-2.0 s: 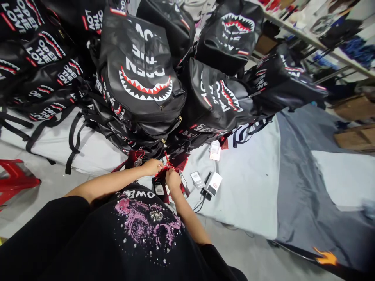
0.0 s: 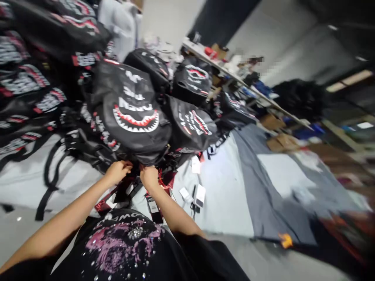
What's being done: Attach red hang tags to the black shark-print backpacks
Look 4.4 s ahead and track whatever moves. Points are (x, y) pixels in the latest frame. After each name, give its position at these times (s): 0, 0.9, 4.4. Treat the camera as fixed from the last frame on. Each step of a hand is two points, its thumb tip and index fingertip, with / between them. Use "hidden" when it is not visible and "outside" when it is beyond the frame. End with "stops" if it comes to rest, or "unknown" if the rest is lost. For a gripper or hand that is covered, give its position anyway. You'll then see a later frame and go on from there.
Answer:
left hand: (130, 168)/(132, 167) (130, 171)/(132, 169) (137, 171)/(139, 171)

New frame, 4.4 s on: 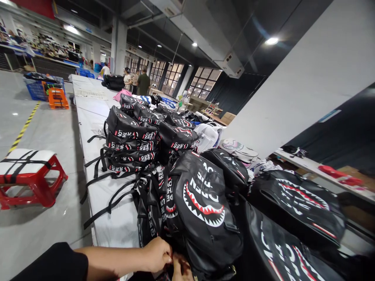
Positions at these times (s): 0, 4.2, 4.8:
right hand: (177, 254)/(177, 258) outside outside

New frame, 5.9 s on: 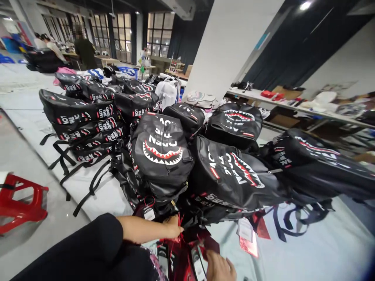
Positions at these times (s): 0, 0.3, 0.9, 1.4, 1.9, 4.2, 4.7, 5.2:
red hang tag with string: (196, 258) (162, 243) (122, 199) (129, 186) (124, 187) (131, 181) (129, 184) (131, 178)
left hand: (180, 228)/(177, 219) (166, 225)/(168, 224) (120, 175)/(125, 176) (126, 170)/(130, 172) (128, 171)/(132, 174) unknown

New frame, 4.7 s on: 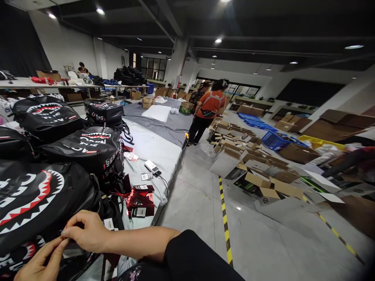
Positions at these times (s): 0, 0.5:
red hang tag with string: (71, 250) (63, 249)

